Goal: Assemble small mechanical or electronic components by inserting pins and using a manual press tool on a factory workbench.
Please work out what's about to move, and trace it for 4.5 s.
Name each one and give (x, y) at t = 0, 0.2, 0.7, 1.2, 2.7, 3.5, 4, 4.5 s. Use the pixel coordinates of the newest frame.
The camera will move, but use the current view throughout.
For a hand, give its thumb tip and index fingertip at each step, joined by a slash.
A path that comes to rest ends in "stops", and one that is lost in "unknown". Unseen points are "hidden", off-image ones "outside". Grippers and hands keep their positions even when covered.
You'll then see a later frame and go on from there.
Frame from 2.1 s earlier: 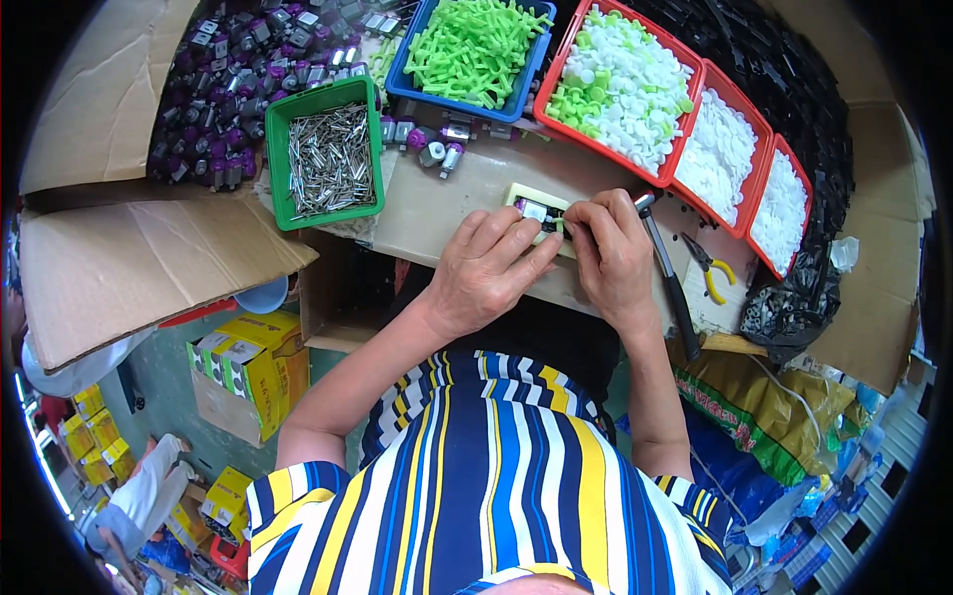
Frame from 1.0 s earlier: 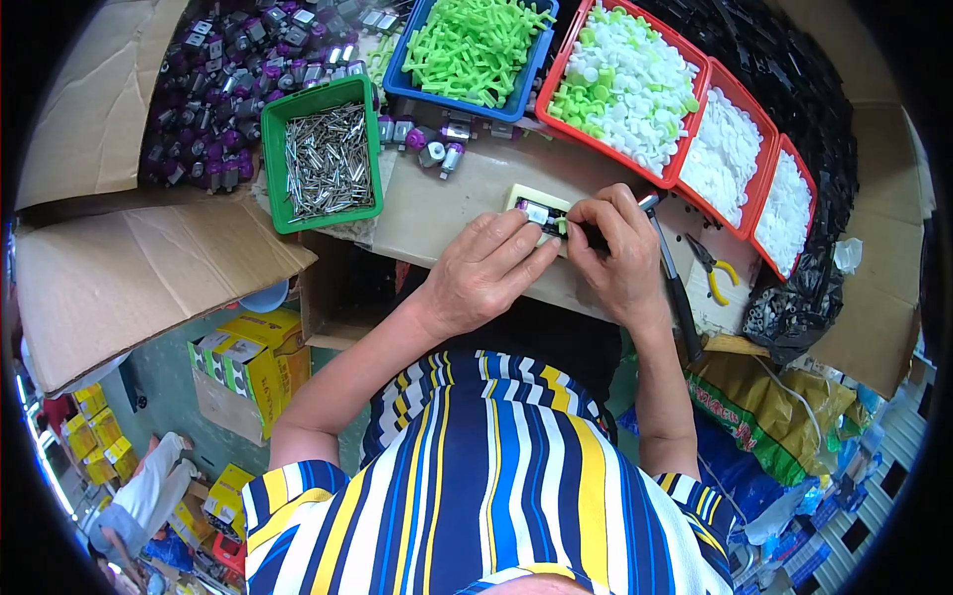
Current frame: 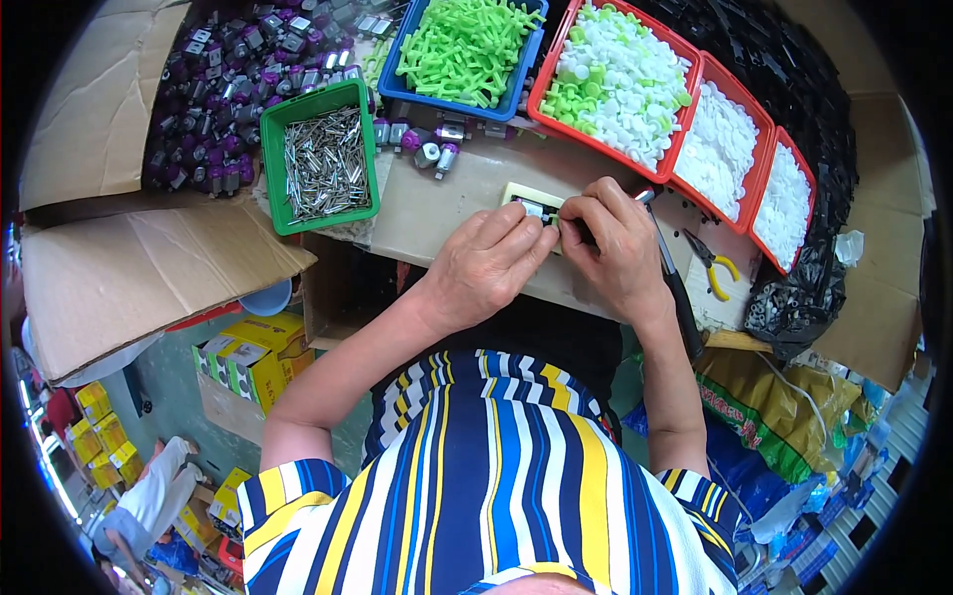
left hand: (531, 255)/(552, 229) (533, 257)/(552, 230) (539, 255)/(552, 230) (511, 258)/(535, 242) (530, 248)/(546, 226) (529, 253)/(549, 232) (533, 252)/(554, 231) (537, 249)/(549, 228)

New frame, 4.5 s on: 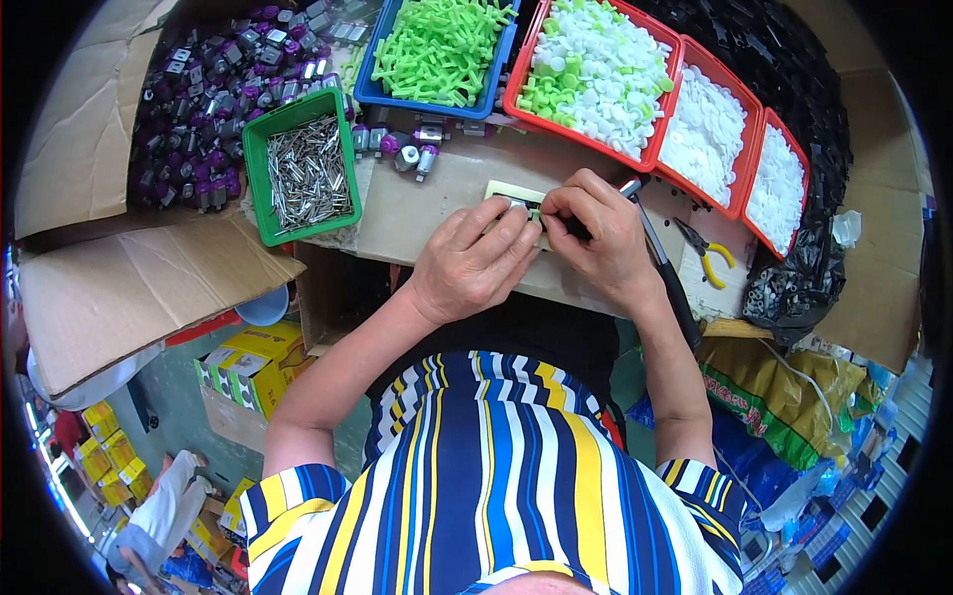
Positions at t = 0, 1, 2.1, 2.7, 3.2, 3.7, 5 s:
small white gear: hidden hidden (684, 177) (593, 245) (649, 272) (683, 287) (583, 252)
left hand: (523, 246)/(534, 224) (483, 228)/(495, 197) (313, 173)/(306, 172) (447, 236)/(444, 230) (438, 228)/(438, 225) (631, 185)/(646, 180) (545, 270)/(541, 261)
right hand: (553, 217)/(555, 208) (702, 162)/(708, 152) (698, 177)/(695, 172) (601, 250)/(608, 242) (654, 279)/(656, 276) (690, 291)/(690, 290) (590, 263)/(592, 251)

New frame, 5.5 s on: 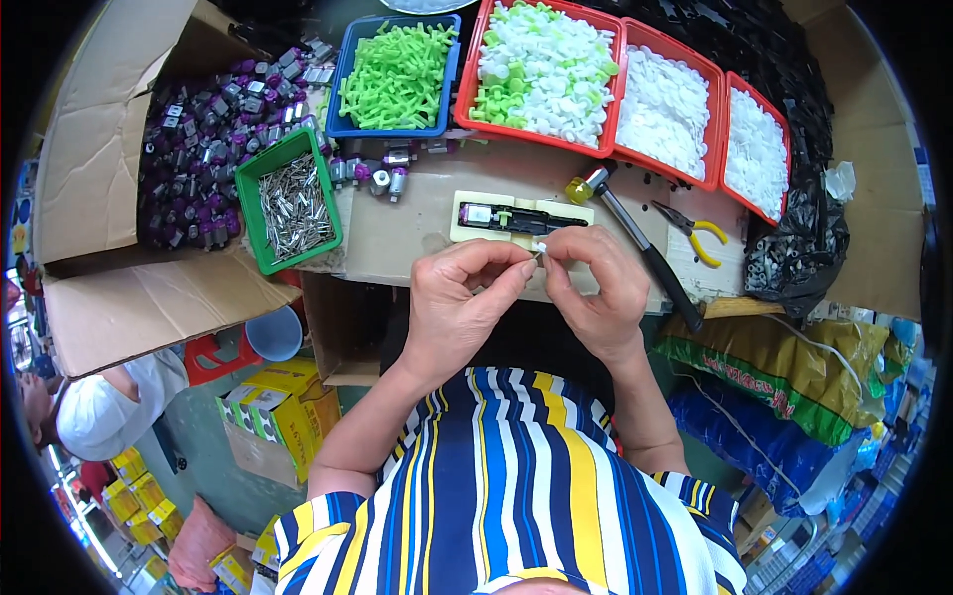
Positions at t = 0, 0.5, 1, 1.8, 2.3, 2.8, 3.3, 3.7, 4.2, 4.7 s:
small white gear: (541, 247) (545, 240) (539, 241) (549, 241) (537, 257) (528, 265) (523, 226) hidden hidden hidden
right hand: (551, 258)/(555, 248) (558, 251)/(561, 239) (552, 254)/(555, 246) (558, 249)/(562, 236) (551, 266)/(553, 258) (540, 273)/(539, 258) (540, 233)/(534, 219) (533, 231)/(533, 219) (537, 241)/(531, 226) (537, 230)/(536, 210)

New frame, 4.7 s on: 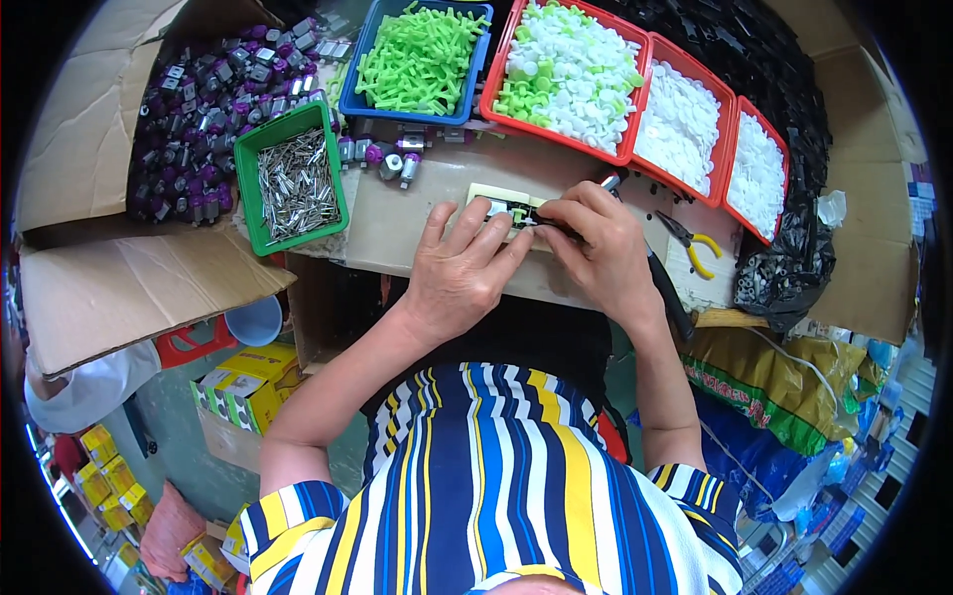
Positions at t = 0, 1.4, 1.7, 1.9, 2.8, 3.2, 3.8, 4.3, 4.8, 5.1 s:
white cam gear: hidden hidden hidden hidden (553, 222) (543, 220) (537, 236) stops
left hand: (503, 257)/(520, 233) (311, 170)/(302, 149) (306, 169)/(301, 160) (297, 168)/(294, 164) (512, 246)/(522, 239) (511, 247)/(519, 237) (514, 248)/(521, 238) (515, 253)/(516, 242) (522, 250)/(525, 240) (518, 242)/(530, 237)
right hand: (546, 230)/(547, 209) (741, 161)/(740, 150) (740, 153)/(740, 143) (749, 155)/(750, 145) (566, 222)/(548, 214) (558, 221)/(540, 213) (552, 234)/(536, 227) (543, 239)/(542, 231) (547, 245)/(553, 234) (543, 250)/(552, 234)

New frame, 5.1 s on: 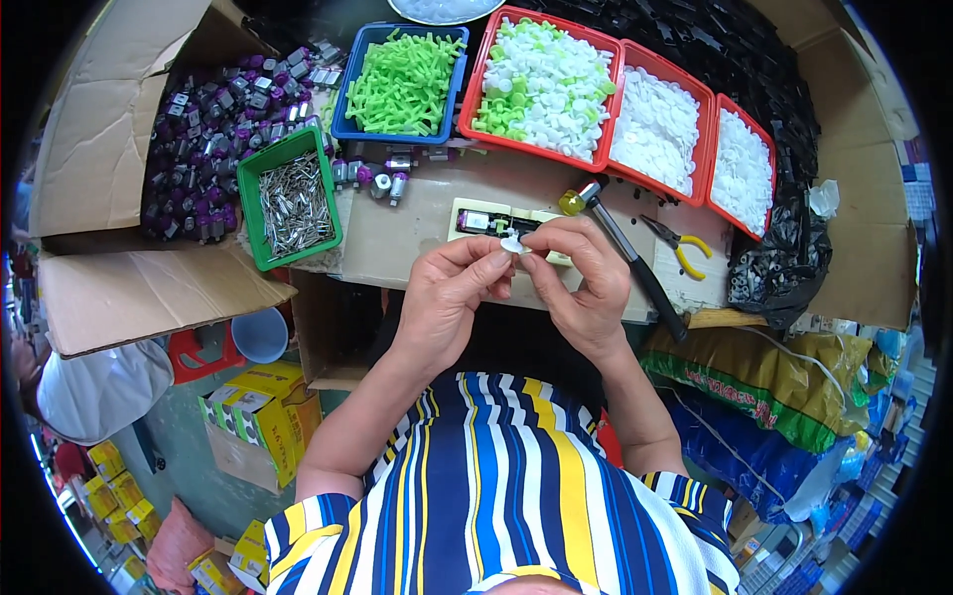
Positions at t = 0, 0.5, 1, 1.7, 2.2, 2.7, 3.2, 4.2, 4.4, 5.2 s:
white cam gear: (512, 244) (511, 244) (531, 227) (516, 230) stops
left hand: (498, 252)/(511, 247) (503, 254)/(516, 258) (498, 263)/(495, 250) (502, 270)/(516, 244) (507, 267)/(517, 242) (500, 267)/(509, 243) (491, 266)/(502, 244) (406, 110)/(402, 97) (401, 102)/(396, 95) (430, 4)/(416, 4)
right hand: (524, 258)/(530, 242) (528, 254)/(527, 240) (543, 237)/(546, 227) (533, 239)/(534, 228) (542, 241)/(535, 222) (533, 257)/(525, 230) (711, 250)/(714, 232) (713, 252)/(719, 242) (710, 253)/(719, 248) (726, 262)/(731, 251)

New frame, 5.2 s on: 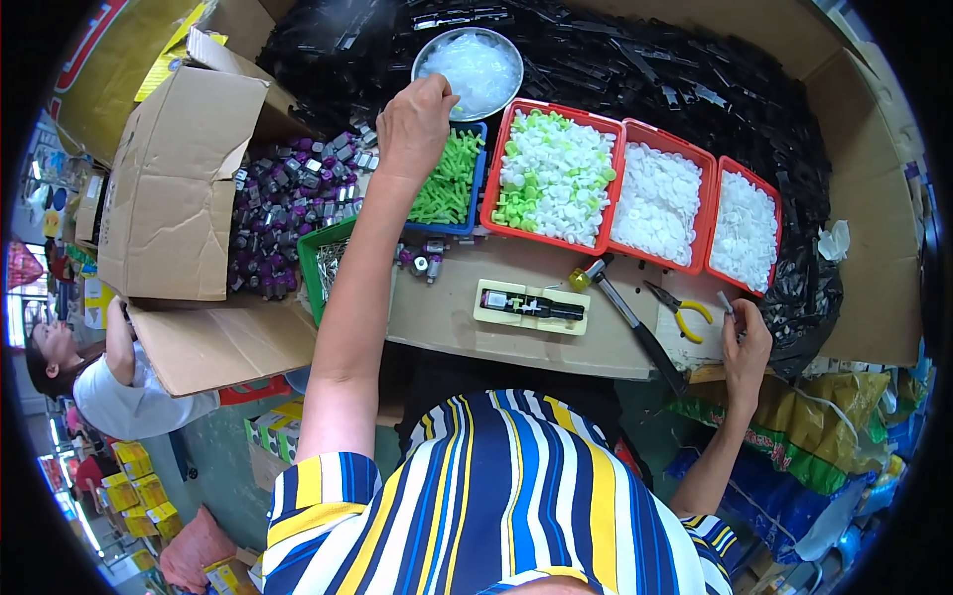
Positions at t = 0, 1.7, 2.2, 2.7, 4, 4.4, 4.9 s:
green plastic plunger: hidden (534, 266) (534, 275) (532, 278) (544, 303) (536, 303) (533, 304)
translucent plastic cylinder: hidden (563, 275) (558, 285) (559, 287) (569, 309) (564, 307) (560, 308)
metal spring: (725, 302) (618, 303) hidden hidden hidden hidden hidden
left hand: (452, 95)/(439, 95) (525, 247)/(521, 251) (526, 253)/(523, 258) (525, 284)/(526, 273) (527, 330)/(533, 313) stops
right hand: (731, 317)/(736, 306) (583, 288)/(581, 275) (583, 294)/(581, 285) (584, 301)/(583, 289) (588, 329)/(589, 305) (578, 328)/(581, 295) (573, 328)/(578, 302)

